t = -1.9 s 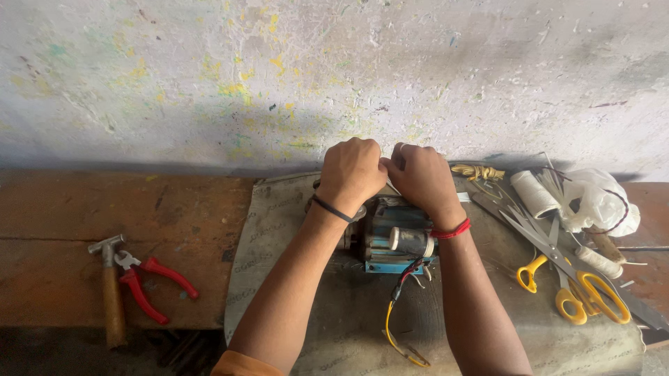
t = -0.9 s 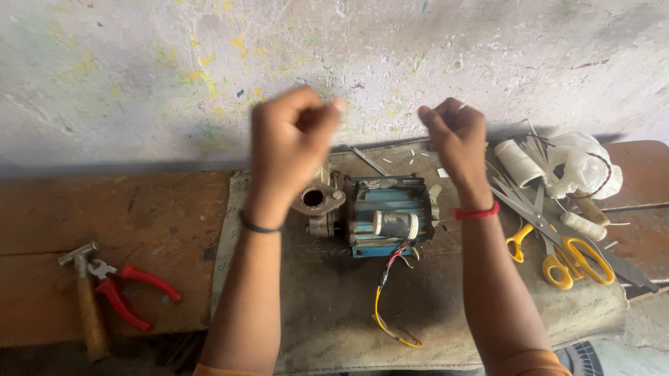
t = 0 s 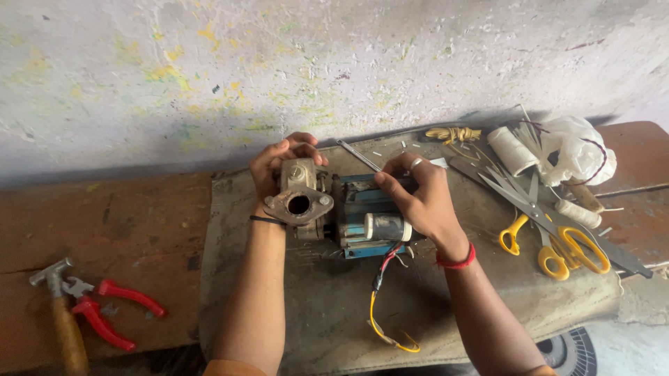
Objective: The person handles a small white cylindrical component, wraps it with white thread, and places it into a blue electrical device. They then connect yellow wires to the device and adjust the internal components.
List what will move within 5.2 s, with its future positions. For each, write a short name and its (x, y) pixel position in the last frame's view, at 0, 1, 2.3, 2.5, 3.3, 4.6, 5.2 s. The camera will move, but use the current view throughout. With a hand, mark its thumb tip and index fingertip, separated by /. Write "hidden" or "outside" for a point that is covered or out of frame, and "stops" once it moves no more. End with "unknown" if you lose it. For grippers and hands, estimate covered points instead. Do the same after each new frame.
blue electric pump motor: (347, 213) (338, 196) (349, 179) (345, 178) (338, 174) stops
white cylindrical capacitor: (388, 227) (388, 227) (365, 187) (363, 197) (351, 199) (355, 199) (359, 204)
left hand: (283, 145)/(311, 144) (257, 126)/(281, 124) (365, 193)/(368, 171) (363, 205)/(369, 181) (377, 213)/(363, 180) (339, 196)/(349, 178) (341, 202)/(355, 183)
right hand: (381, 177)/(388, 176) (352, 132)/(370, 150) (356, 151)/(380, 144) (357, 164)/(376, 153) (383, 211)/(379, 192) (379, 214)/(378, 195) (369, 218)/(386, 199)

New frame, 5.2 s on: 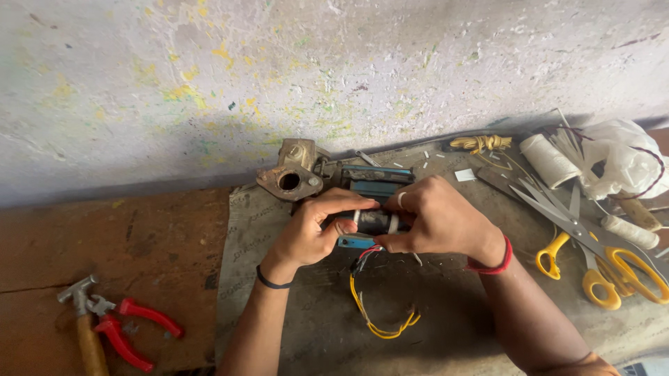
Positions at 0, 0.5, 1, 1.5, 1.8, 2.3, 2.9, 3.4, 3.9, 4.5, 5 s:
white cylindrical capacitor: (376, 222) (378, 220) (383, 213) (379, 219) (388, 221) (395, 225) (402, 183) (379, 167) (400, 172) (397, 175) (401, 179)
left hand: (355, 224)/(370, 204) (360, 202)/(381, 183) (354, 176)/(407, 154) (350, 183)/(396, 161) (375, 193)/(390, 186) (379, 184)/(389, 177) (392, 197)/(397, 157) (386, 203)/(367, 128) (382, 194)/(384, 166) (391, 196)/(382, 160) (391, 194)/(387, 166)
right hand: (384, 244)/(403, 223) (370, 244)/(382, 213) (376, 235)/(392, 214) (373, 240)/(394, 222) (388, 247)/(393, 212) (391, 249)/(403, 220) (384, 195)/(413, 190) (370, 196)/(401, 181) (399, 195)/(389, 155) (401, 200)/(410, 161) (428, 177)/(418, 159)

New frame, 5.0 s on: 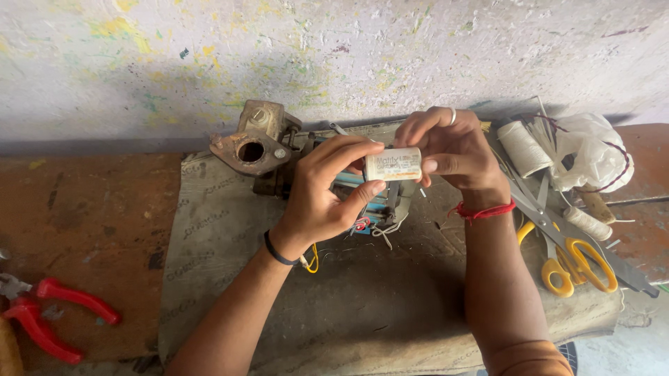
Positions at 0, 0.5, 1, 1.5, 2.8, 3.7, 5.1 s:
white cylindrical capacitor: (393, 164) (392, 166) (394, 166) (394, 170) (384, 175) (388, 166) (384, 172)
left hand: (381, 181)/(380, 148) (381, 180)/(383, 153) (384, 182)/(381, 137) (383, 185)/(380, 143) (405, 191)/(385, 162) (390, 188)/(381, 146) (401, 187)/(378, 157)
right hand: (424, 164)/(414, 142) (421, 166)/(415, 151) (426, 168)/(417, 149) (428, 170)/(417, 153) (413, 179)/(411, 163) (381, 184)/(392, 145) (393, 138)/(386, 150)

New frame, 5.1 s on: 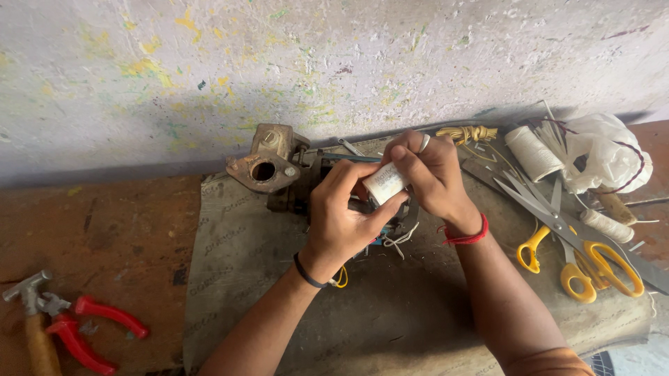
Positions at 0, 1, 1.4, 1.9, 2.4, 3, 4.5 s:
left hand: (402, 196)/(379, 170) (400, 196)/(379, 171) (375, 187)/(378, 162) (365, 181)/(373, 159) (349, 176)/(368, 152) (345, 173)/(366, 153) (392, 208)/(381, 159)
right hand: (393, 151)/(388, 163) (399, 148)/(391, 159) (398, 176)/(392, 152) (394, 156)/(386, 156) (391, 173)/(374, 147) (374, 194)/(382, 146) (388, 175)/(385, 153)

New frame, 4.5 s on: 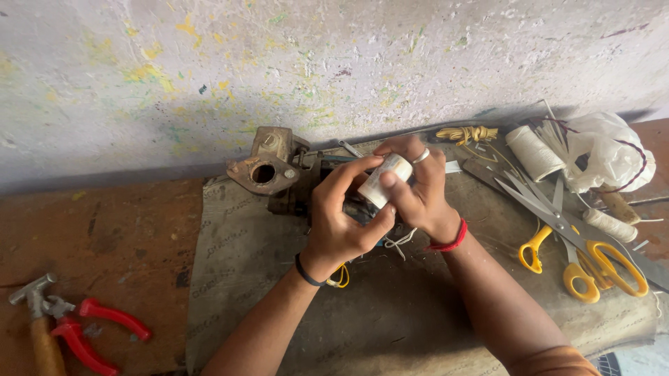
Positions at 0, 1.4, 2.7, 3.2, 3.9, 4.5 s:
left hand: (390, 207)/(378, 159) (393, 198)/(377, 165) (362, 181)/(359, 142) (392, 198)/(361, 161) (385, 187)/(362, 144) (392, 199)/(379, 167)
right hand: (385, 174)/(382, 153) (394, 165)/(397, 149) (386, 178)/(381, 147) (406, 202)/(400, 163) stops

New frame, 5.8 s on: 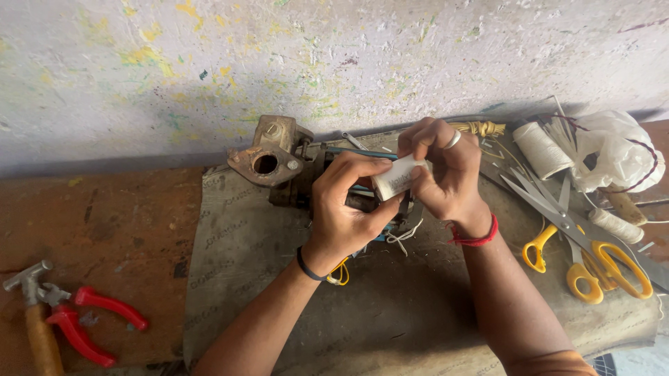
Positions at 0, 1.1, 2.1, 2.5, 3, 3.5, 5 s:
white cylindrical capacitor: (399, 176) (392, 176) (395, 186) (395, 184) (405, 174) (415, 209) (398, 224)
left hand: (398, 192)/(386, 166) (392, 194)/(379, 167) (391, 205)/(389, 169) (391, 203)/(390, 169) (363, 172)/(377, 158) (362, 188)/(389, 172) (374, 178)/(395, 168)
right hand: (418, 168)/(423, 160) (429, 156)/(418, 153) (431, 171)/(424, 170) (430, 170)/(421, 167) (422, 176)/(425, 129) (442, 196)/(445, 167) (396, 246)/(383, 211)

